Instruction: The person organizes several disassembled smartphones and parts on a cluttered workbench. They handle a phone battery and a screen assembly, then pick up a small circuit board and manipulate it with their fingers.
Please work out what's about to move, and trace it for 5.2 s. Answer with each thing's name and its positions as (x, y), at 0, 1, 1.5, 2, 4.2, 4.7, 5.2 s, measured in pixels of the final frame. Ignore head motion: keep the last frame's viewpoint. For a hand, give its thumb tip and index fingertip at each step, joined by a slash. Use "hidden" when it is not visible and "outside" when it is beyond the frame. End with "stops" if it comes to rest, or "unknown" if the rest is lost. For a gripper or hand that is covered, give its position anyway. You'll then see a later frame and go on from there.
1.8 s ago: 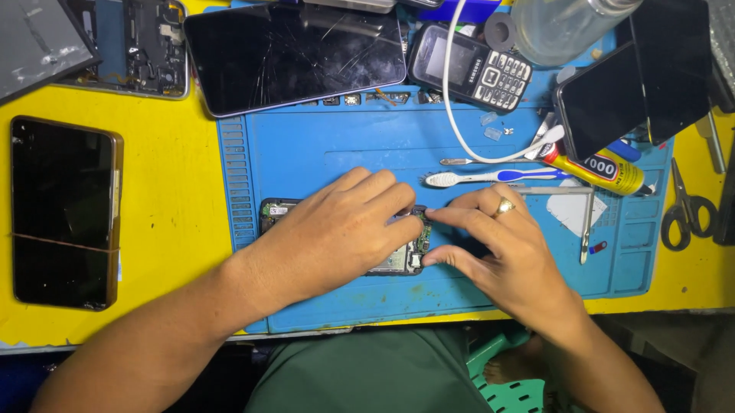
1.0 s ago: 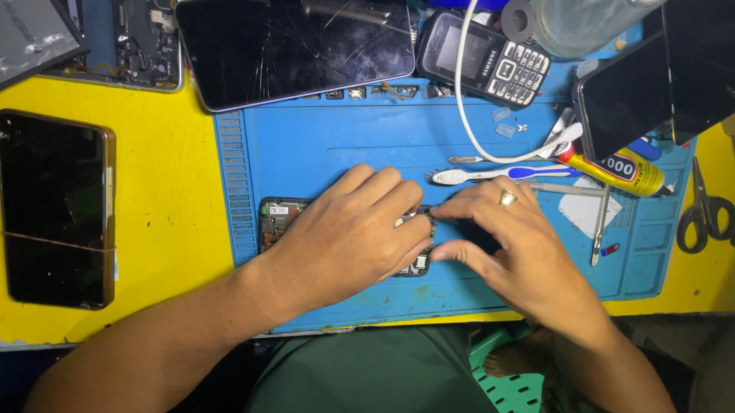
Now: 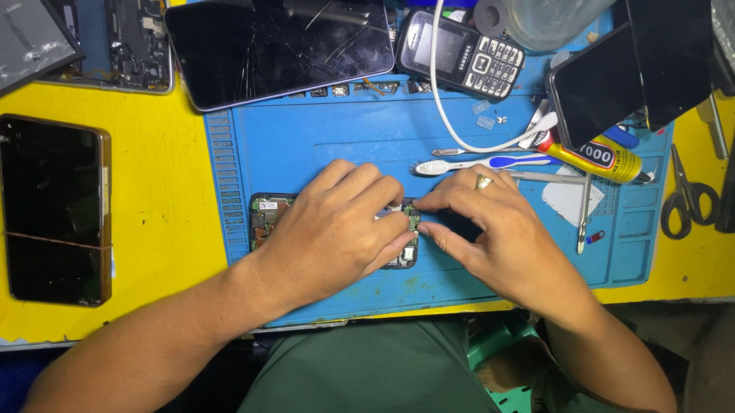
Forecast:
opened smartphone chassis with exposed circuit boards: (334, 231) (340, 209) (376, 226) (388, 233) (382, 156) (408, 260) (392, 239)
left hand: (410, 231)/(383, 229) (421, 245)/(402, 195) (381, 174)/(390, 122) (380, 186)/(390, 144) (357, 145)/(373, 131) (399, 192)/(418, 152) (392, 187)/(401, 173)
right hand: (423, 229)/(419, 208) (429, 195)/(425, 163) (421, 157)/(408, 131) (415, 185)/(403, 165) (428, 195)/(400, 170) (438, 165)/(429, 170) (424, 183)/(427, 187)

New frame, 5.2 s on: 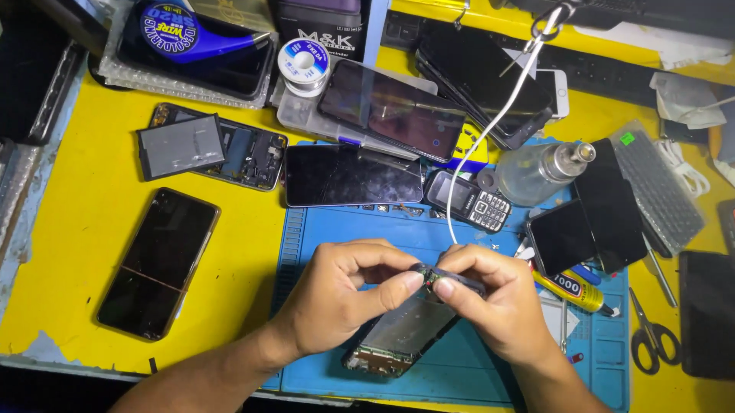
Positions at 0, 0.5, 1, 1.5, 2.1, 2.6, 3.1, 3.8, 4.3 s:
opened smartphone chassis with exposed circuit boards: (410, 322) (407, 322) (402, 317) (408, 303) (409, 310) (397, 305) (400, 315) (398, 328) (405, 332)
left hand: (417, 282)/(423, 274) (417, 285)/(420, 283) (411, 283)/(427, 258) (426, 294)/(435, 277) (428, 303)/(440, 287) (405, 261)/(417, 243) (410, 268)/(424, 251) (412, 278)/(427, 257) (411, 273)/(434, 261)
right hand: (437, 284)/(439, 288) (432, 298)/(431, 291) (440, 279)/(440, 280) (438, 291)/(447, 277) (438, 296)/(450, 288) (437, 271)/(450, 244) (448, 270)/(456, 272) (452, 281)/(451, 262) (453, 290)/(452, 269)

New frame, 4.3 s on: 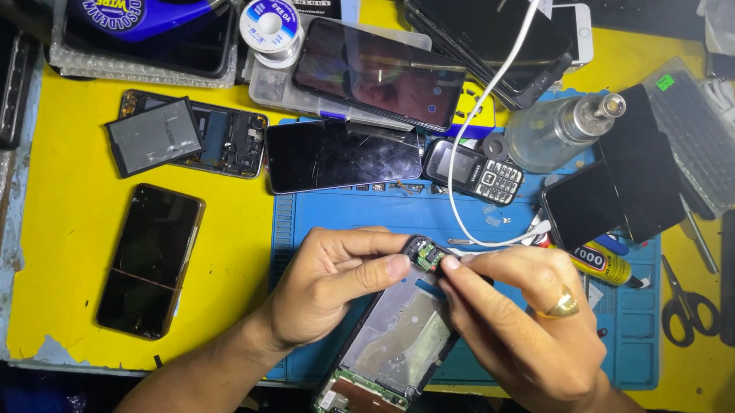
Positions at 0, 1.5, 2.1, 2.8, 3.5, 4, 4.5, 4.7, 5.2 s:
left hand: (403, 266)/(431, 250) (411, 279)/(433, 259) (411, 277)/(436, 261) (408, 276)/(431, 263) (406, 274)/(429, 264) (401, 272)/(426, 266) (401, 274)/(428, 274) (403, 276)/(427, 277) (404, 281)/(416, 281)
right hand: (451, 285)/(448, 262) (453, 408)/(444, 272) (449, 400)/(441, 273) (453, 324)/(434, 271) (454, 322)/(430, 269) (438, 356)/(425, 265) (458, 303)/(428, 269) (452, 294)/(427, 270) (431, 297)/(443, 259)

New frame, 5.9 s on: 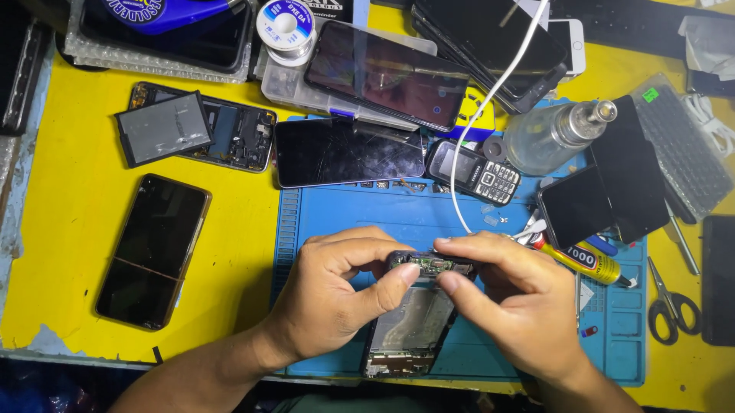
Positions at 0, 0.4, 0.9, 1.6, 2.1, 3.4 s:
opened smartphone chassis with exposed circuit boards: (413, 317) (412, 321) (414, 322) (398, 318) (390, 321) (400, 311)
left hand: (412, 270)/(416, 272) (412, 272)/(416, 274) (413, 272)/(426, 265) (409, 266)/(426, 257) (406, 268)/(427, 259) (411, 260)/(429, 244)
right hand: (443, 280)/(442, 247) (440, 278)/(444, 267) (442, 272)/(444, 259) (428, 279)/(430, 265) (424, 275)/(427, 267) (435, 273)/(426, 254)

